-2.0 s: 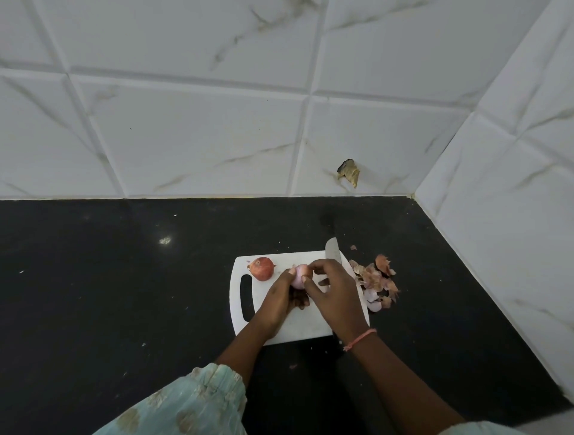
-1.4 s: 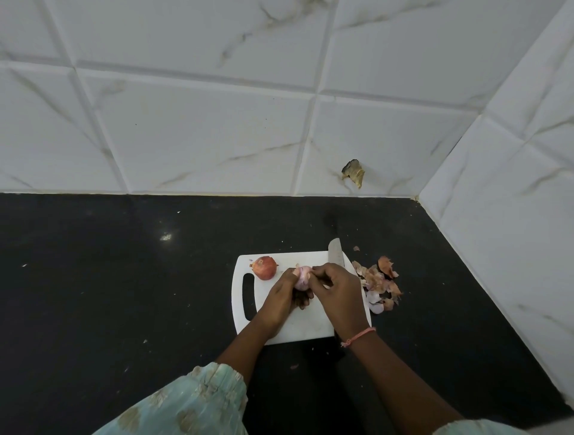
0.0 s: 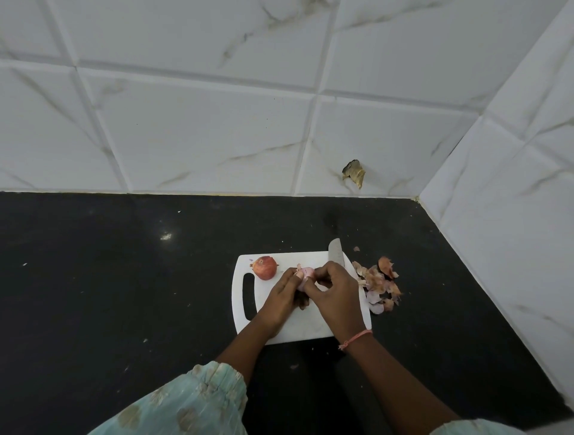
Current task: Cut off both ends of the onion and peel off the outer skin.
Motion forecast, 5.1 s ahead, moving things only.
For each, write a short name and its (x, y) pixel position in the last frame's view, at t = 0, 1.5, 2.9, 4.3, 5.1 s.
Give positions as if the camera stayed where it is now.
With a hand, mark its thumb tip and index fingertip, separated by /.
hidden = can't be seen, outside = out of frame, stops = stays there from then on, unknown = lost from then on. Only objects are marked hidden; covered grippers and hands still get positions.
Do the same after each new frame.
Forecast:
left hand: (301, 271)/(313, 280) (293, 263)/(315, 293) stops
right hand: (304, 277)/(314, 280) (307, 279)/(308, 269) (315, 281)/(312, 271) (316, 279)/(316, 281) (319, 281)/(315, 277)

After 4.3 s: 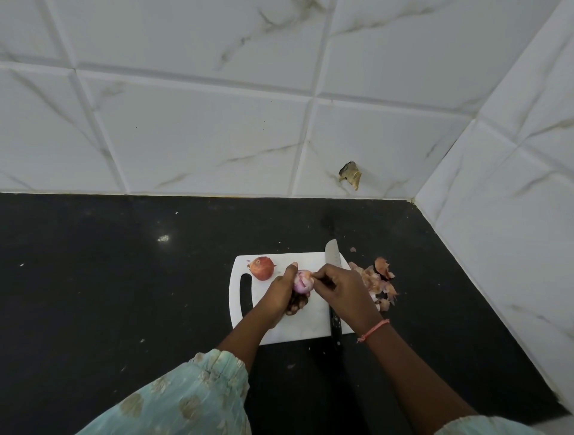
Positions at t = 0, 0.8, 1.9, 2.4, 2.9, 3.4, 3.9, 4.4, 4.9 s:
left hand: (294, 263)/(310, 294) (294, 261)/(310, 294) (294, 264)/(308, 298) (294, 264)/(309, 298) (293, 263)/(309, 297) (298, 265)/(311, 299) (297, 272)/(310, 287) (290, 276)/(307, 279) (290, 275)/(307, 280)
right hand: (312, 279)/(313, 281) (315, 281)/(311, 277) (315, 277)/(314, 277) (339, 278)/(326, 281) (313, 278)/(310, 277) (319, 276)/(313, 273) (334, 277)/(334, 274) (338, 270)/(341, 261) (298, 278)/(303, 279)

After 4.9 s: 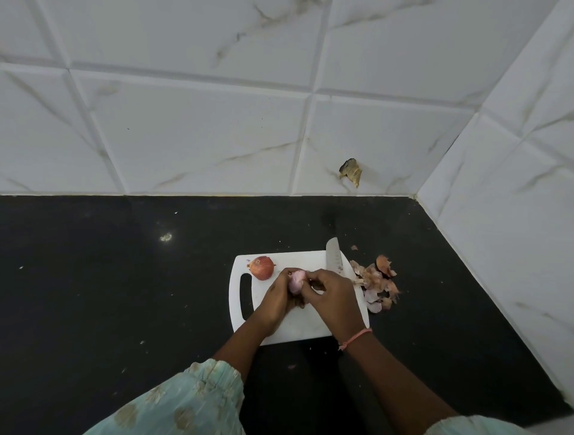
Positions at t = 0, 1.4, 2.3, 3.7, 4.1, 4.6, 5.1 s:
left hand: (290, 275)/(307, 280) (293, 268)/(306, 277) (291, 271)/(306, 281) (288, 266)/(308, 286) stops
right hand: (298, 278)/(303, 279) (303, 279)/(304, 279) (298, 276)/(304, 279) (307, 277)/(304, 276) (314, 271)/(316, 272) (363, 266)/(367, 269) (299, 275)/(304, 280)

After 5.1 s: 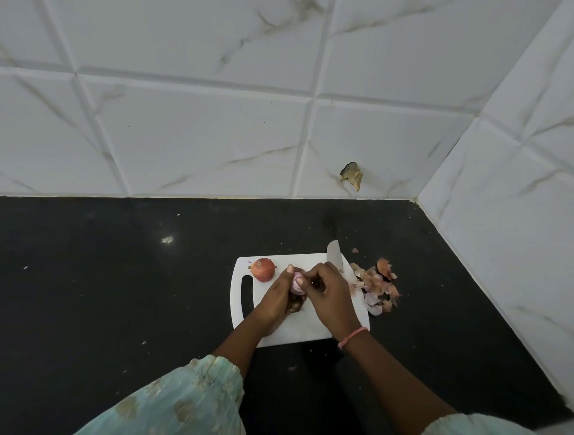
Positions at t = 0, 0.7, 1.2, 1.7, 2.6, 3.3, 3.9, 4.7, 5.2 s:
left hand: (292, 264)/(310, 281) (294, 266)/(310, 288) (312, 282)/(313, 280) (298, 268)/(307, 284) (297, 267)/(310, 284) (287, 266)/(309, 284) stops
right hand: (300, 277)/(305, 282) (303, 267)/(307, 273) (299, 293)/(299, 269) (296, 285)/(295, 275) (296, 276)/(287, 267) (306, 263)/(292, 267) (295, 272)/(299, 271) (298, 273)/(300, 274) (302, 277)/(303, 271)

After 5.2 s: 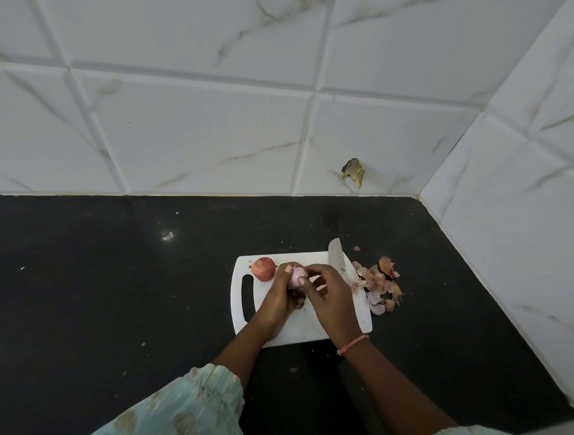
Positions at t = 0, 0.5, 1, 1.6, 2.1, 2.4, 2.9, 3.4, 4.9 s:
left hand: (291, 263)/(310, 272) (289, 272)/(305, 274) (293, 269)/(303, 279) (294, 271)/(312, 285) (291, 267)/(312, 276) (289, 263)/(314, 278) (290, 259)/(314, 282) (290, 262)/(311, 287) (289, 261)/(310, 279)
right hand: (303, 277)/(304, 271) (331, 274)/(332, 274) (375, 272)/(373, 266) (292, 279)/(291, 274) (295, 270)/(293, 274) (302, 263)/(297, 273) (293, 280)/(305, 275) (295, 278)/(302, 282) (305, 279)/(302, 277)

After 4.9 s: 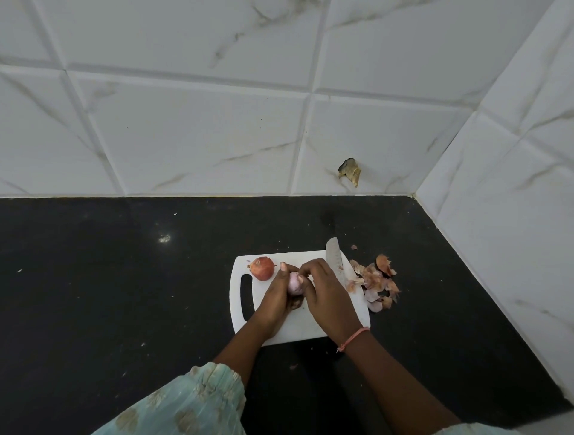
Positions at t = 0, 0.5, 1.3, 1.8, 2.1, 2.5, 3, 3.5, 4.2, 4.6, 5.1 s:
black-handled kitchen knife: (335, 262) (335, 262) (335, 262) (335, 262) (335, 262) (335, 262) (371, 287) (347, 299) (324, 264) (316, 261) (327, 264)
left hand: (288, 260)/(308, 277) (289, 263)/(310, 282) (315, 302)/(303, 273) (309, 297)/(310, 265) (305, 301)/(310, 268) (304, 303)/(309, 272) (309, 301)/(307, 273) (289, 278)/(308, 278) (293, 271)/(309, 288) (290, 270)/(311, 286) (292, 267)/(309, 274)
right hand: (303, 277)/(300, 275) (328, 272)/(328, 273) (345, 281)/(338, 284) (304, 277)/(309, 276) (310, 274)/(309, 273) (341, 262)/(339, 278) (348, 294)/(353, 282) (325, 292)/(322, 305) (305, 275)/(314, 297) (307, 273)/(306, 291) (306, 272)/(302, 296)

